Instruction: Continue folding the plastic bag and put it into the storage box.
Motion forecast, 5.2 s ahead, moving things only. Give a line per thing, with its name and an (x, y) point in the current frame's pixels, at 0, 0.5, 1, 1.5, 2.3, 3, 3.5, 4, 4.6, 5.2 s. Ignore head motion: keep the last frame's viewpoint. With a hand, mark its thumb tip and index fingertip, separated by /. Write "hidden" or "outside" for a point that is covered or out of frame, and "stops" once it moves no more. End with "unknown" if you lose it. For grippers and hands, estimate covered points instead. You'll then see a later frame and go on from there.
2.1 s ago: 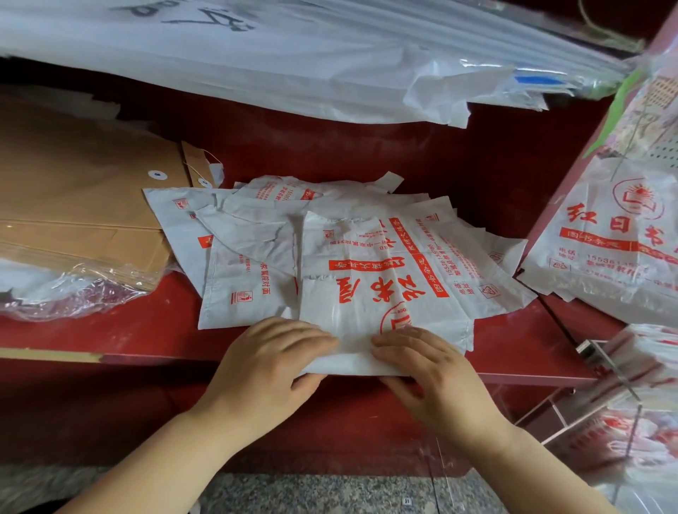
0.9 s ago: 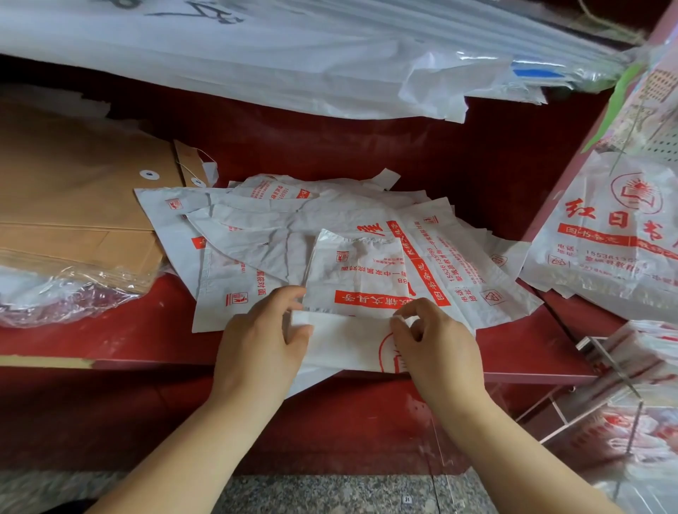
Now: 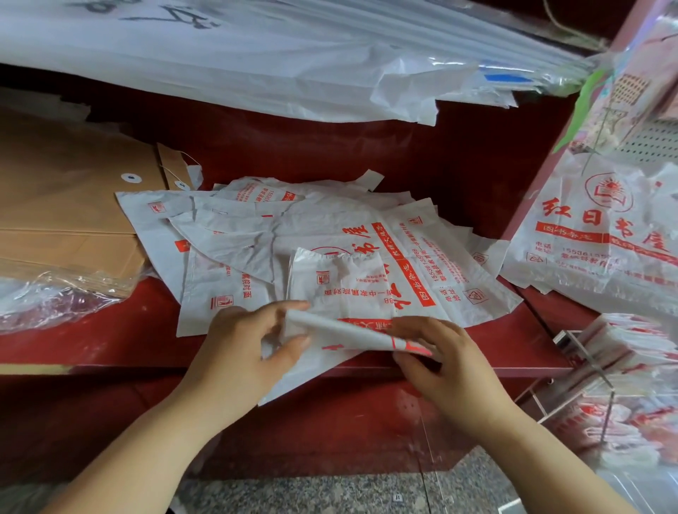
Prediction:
white plastic bag with red print: (344, 307) (351, 311) (349, 322) (358, 323) (361, 342) (520, 362) (652, 392) outside outside outside
left hand: (319, 343)/(324, 306) (306, 324)/(300, 289) (349, 357)/(335, 318) (325, 323)/(311, 323) (325, 359)/(325, 340) (504, 369)/(500, 343) (641, 370)/(620, 346) outside/(673, 355) outside outside/(669, 425)
right hand: (390, 347)/(379, 329) (393, 313)/(406, 278) (376, 341)/(374, 322) (384, 330)/(392, 310) (364, 369)/(375, 311) (549, 357)/(570, 354) outside outside/(665, 425) outside outside

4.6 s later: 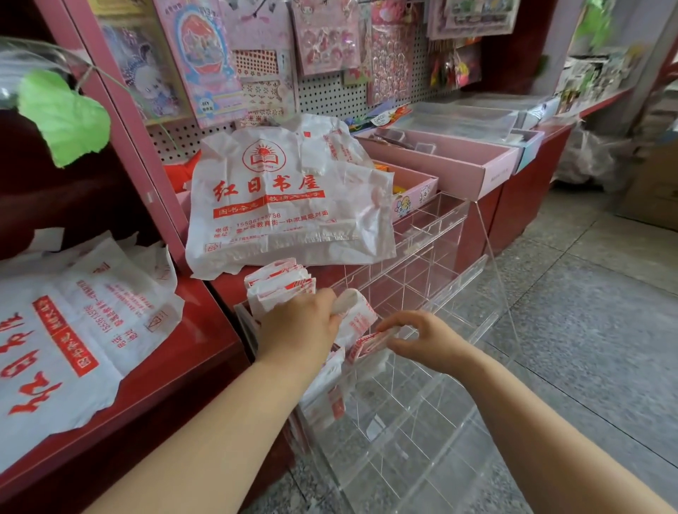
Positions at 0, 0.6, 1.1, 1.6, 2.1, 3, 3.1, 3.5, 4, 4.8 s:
white plastic bag with red print: (350, 316) (366, 328) (351, 324) stops
white plastic bag with red print: (42, 355) (42, 355) (42, 355) (23, 360) outside outside outside outside (22, 415) (42, 402)
left hand: (341, 296)/(328, 298) (368, 330)/(358, 322) (247, 425)/(263, 386) outside outside outside unknown
right hand: (385, 339)/(370, 328) (377, 320)/(360, 310) (350, 315)/(342, 316) (29, 451)/(53, 415) outside (76, 415)/(24, 430) (61, 400)/(9, 432) (62, 341)/(58, 361) (55, 336)/(103, 320) (90, 326)/(113, 330)

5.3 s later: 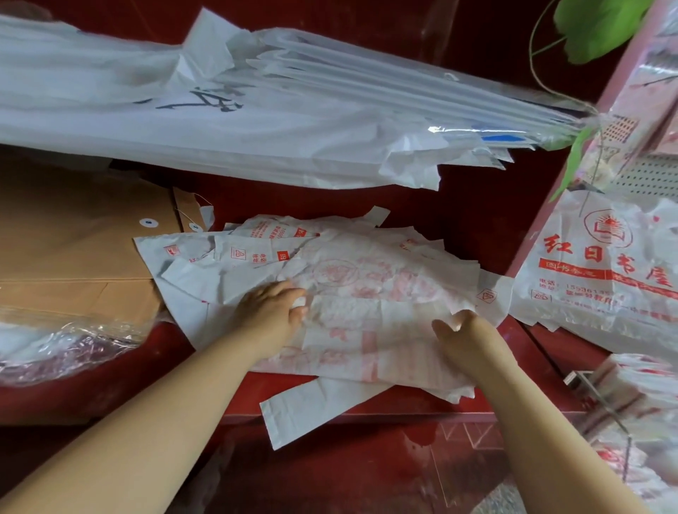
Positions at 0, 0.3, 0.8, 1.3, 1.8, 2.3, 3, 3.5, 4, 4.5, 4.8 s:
white plastic bag with red print: (355, 339) (359, 340) (362, 337) (350, 341) (357, 306) (330, 345) (331, 359) (322, 354) (322, 349) (322, 333) (319, 332)
left hand: (305, 297)/(309, 277) (304, 297)/(309, 277) (306, 298)/(311, 276) (306, 309)/(298, 304) (321, 256)/(316, 267) (298, 324)/(291, 324) (261, 389)/(292, 373) (256, 444)/(291, 384) (276, 412)/(288, 405) (232, 434)/(312, 410) (264, 398)/(288, 412)
right hand: (437, 316)/(448, 317) (443, 372)/(436, 351) (349, 370)/(357, 384) (460, 416)/(413, 333) (458, 335)/(463, 305) (363, 429)/(351, 381) (387, 422)/(369, 397) (376, 417)/(375, 420) (378, 404)/(373, 403) (374, 386)/(369, 385) (374, 382)/(369, 385)

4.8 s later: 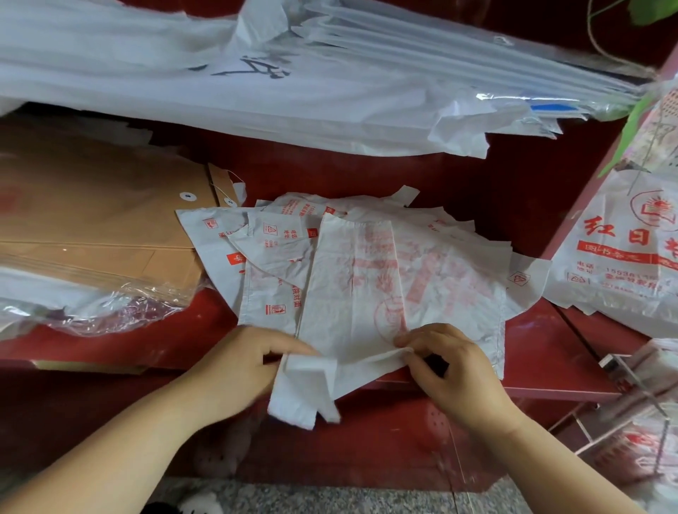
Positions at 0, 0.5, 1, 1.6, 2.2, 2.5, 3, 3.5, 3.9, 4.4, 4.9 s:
white plastic bag with red print: (353, 302) (355, 296) (358, 296) (354, 291) (342, 309) (343, 320) (343, 316) (339, 317) (343, 316) (341, 311) (340, 308)
left hand: (299, 360)/(327, 370) (335, 285)/(320, 306) (373, 372)/(348, 348) (348, 359)/(351, 341) (329, 346)/(322, 356) (316, 334)/(307, 309) (337, 347)/(330, 326) (323, 375)/(331, 356) (306, 335)/(318, 324) (303, 296)/(296, 266) (338, 345)/(328, 321)
right hand: (404, 352)/(399, 354) (408, 328)/(402, 317) (412, 312)/(407, 291) (404, 346)/(387, 337) (395, 347)/(395, 357) (387, 317)/(381, 325) (381, 307)/(379, 303) (386, 372)/(374, 330) (387, 341)/(383, 326) (391, 303)/(393, 284) (368, 341)/(361, 296)

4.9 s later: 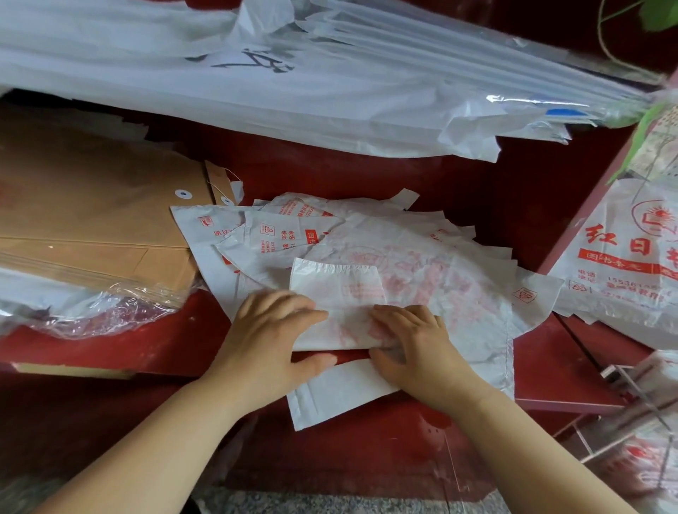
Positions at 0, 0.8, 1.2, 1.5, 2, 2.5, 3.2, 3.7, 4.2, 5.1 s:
white plastic bag with red print: (339, 313) (344, 336) (341, 335) (342, 335) (369, 329) (527, 380) outside outside outside outside
left hand: (337, 352)/(327, 326) (303, 317)/(294, 274) (313, 323)/(308, 315) (314, 360)/(323, 334) (343, 330)/(343, 325) (515, 390)/(518, 352) outside outside outside (556, 417)/(503, 417)
right hand: (368, 349)/(361, 300) (394, 327)/(389, 309) (383, 304)/(379, 301) (354, 352)/(368, 307) (394, 333)/(390, 331) (577, 425)/(578, 422) outside outside outside (621, 439)/(591, 442)

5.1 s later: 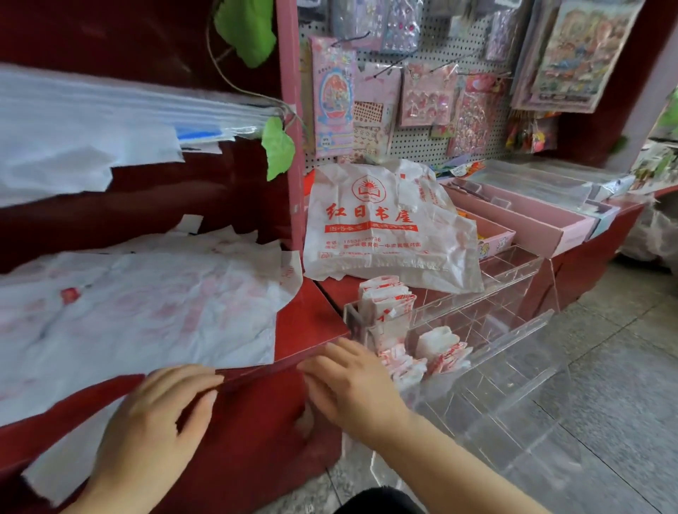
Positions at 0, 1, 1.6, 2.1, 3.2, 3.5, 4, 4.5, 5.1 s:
white plastic bag with red print: (159, 313) (158, 306) (136, 344) (136, 372) (156, 352) (158, 353) (144, 350) (162, 355) (156, 362)
left hand: (228, 370)/(232, 387) (89, 403)/(99, 389) (92, 420)/(74, 376) outside (78, 363)/(124, 334) (101, 381)/(131, 374) (72, 370)/(122, 342) (75, 320)/(81, 294) (65, 347)/(42, 344)
right hand: (304, 359)/(301, 371) (159, 375)/(174, 348) (102, 394)/(100, 399) (243, 372)/(228, 389) (228, 285)/(237, 280) (233, 286)/(246, 270) (127, 350)/(154, 322) (235, 322)/(256, 295) (233, 319)/(255, 294)

